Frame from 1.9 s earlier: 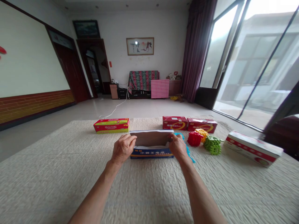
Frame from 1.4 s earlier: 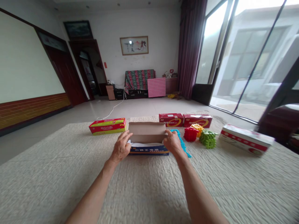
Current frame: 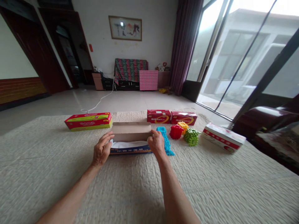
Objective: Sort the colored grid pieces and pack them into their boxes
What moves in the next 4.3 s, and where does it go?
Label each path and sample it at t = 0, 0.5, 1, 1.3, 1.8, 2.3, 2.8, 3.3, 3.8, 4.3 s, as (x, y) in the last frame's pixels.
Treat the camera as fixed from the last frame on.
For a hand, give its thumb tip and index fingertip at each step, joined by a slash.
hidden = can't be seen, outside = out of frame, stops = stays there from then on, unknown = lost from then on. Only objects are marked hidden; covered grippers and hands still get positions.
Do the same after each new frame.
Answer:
blue cardboard box: (131, 141) (131, 140) (131, 139) (131, 140) (131, 138) (132, 138) (132, 137) (132, 138) (132, 137) (132, 132)
blue triangular grid piece: (170, 153) (170, 153) (170, 153) (170, 153) (170, 153) (170, 153) (166, 151) (160, 153) (158, 157) (158, 157)
left hand: (110, 141)/(115, 136) (111, 142)/(114, 137) (111, 135)/(116, 132) (114, 133)/(118, 132) (114, 134)/(116, 132) (115, 134)/(117, 132) (116, 133)/(118, 132) (116, 133)/(118, 132) (116, 133)/(117, 132) (117, 148)/(121, 136)
right hand: (153, 137)/(151, 130) (153, 135)/(150, 129) (153, 136)/(150, 130) (153, 136)/(149, 131) (157, 129)/(153, 127) (170, 149)/(165, 143) (168, 151)/(165, 146) (166, 152)/(164, 151) (167, 146)/(164, 139) (166, 151)/(164, 140)

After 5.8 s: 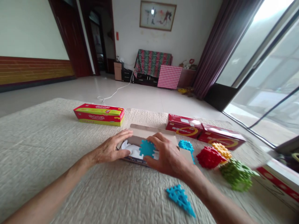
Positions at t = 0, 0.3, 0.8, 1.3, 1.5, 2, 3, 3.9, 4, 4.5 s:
solid blue square grid piece: (147, 148) (136, 146) stops
solid blue square grid piece: hidden hidden hidden (190, 173) (190, 173) (190, 173) (169, 169) (166, 169) (166, 170) (155, 152)
left hand: (130, 152)/(134, 134) (128, 155)/(133, 134) (129, 155)/(134, 135) (126, 151)/(124, 152) (127, 147)/(126, 147) (128, 145)/(125, 146) (127, 146)/(126, 146) (126, 146)/(126, 146) (126, 146)/(125, 147) (126, 155)/(121, 155)
right hand: (148, 157)/(146, 143) (136, 153)/(135, 142) (147, 143)/(145, 137) (195, 144)/(193, 142) (198, 157)/(195, 157) (193, 176)/(187, 165) (177, 168)/(173, 166) (170, 174)/(166, 161) (171, 176)/(167, 164) (155, 157)/(154, 148)

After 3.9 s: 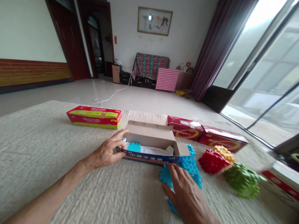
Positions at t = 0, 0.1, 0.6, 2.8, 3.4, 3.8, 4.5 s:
solid blue square grid piece: (166, 176) (167, 177) (154, 157) (148, 159) stops
blue square piece with round hole: (189, 166) (189, 166) (189, 166) (189, 166) (189, 166) (189, 166) (192, 177)
left hand: (123, 151)/(123, 151) (122, 151)/(122, 152) (122, 161)/(118, 161) (123, 156)/(134, 145) (130, 161)/(136, 149) (129, 155)/(136, 148) (126, 154)/(136, 147)
right hand: (171, 181)/(166, 166) (172, 184)/(168, 170) (155, 163)/(153, 152) unknown

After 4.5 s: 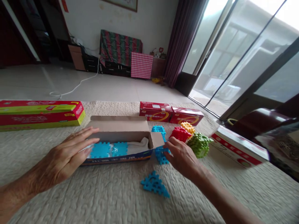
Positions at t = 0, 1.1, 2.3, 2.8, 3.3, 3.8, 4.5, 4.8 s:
blue square piece with round hole: (162, 155) (135, 147) (138, 148) stops
blue square frame piece: hidden (156, 157) (163, 151) (126, 137) (98, 145) (100, 150) stops
left hand: (89, 151)/(101, 141) (89, 151)/(102, 137) (89, 152)/(102, 137) (89, 151)/(100, 133) stops
right hand: (166, 152)/(164, 150) (141, 137)/(141, 137) (169, 144)/(168, 144) (128, 133)/(128, 133) (104, 138)/(106, 138) (144, 137)/(142, 143) (139, 143)/(138, 148) (156, 128)/(153, 130)

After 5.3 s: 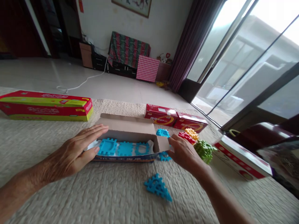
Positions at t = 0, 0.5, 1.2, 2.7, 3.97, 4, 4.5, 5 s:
blue square frame piece: (164, 156) (179, 149) (123, 146) (126, 148) stops
small blue grid piece: hidden (165, 152) hidden (164, 152) (135, 149) stops
right hand: (170, 149)/(170, 148) (181, 143)/(180, 143) (131, 137)/(131, 138) (170, 145)/(168, 144) (169, 127)/(167, 129) (171, 126)/(169, 128) (174, 126)/(170, 129) (162, 131)/(158, 134)

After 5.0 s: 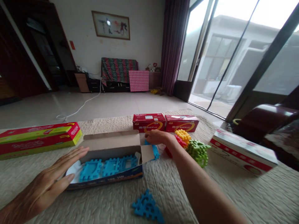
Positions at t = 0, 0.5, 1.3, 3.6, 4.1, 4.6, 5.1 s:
blue lattice grid piece: (150, 144) (150, 144) (91, 168) (91, 168) (91, 168) (91, 168) hidden
small blue triangular grid piece: hidden hidden hidden (147, 143) (148, 137) (149, 130) (97, 161)
left hand: (73, 174)/(86, 151) (74, 173)/(87, 152) (74, 174)/(82, 147) (66, 172)/(80, 154) (65, 172)/(80, 152) stops
right hand: (151, 139)/(147, 143) (150, 141)/(146, 141) (97, 169)/(92, 159) (151, 143)/(142, 141) unknown

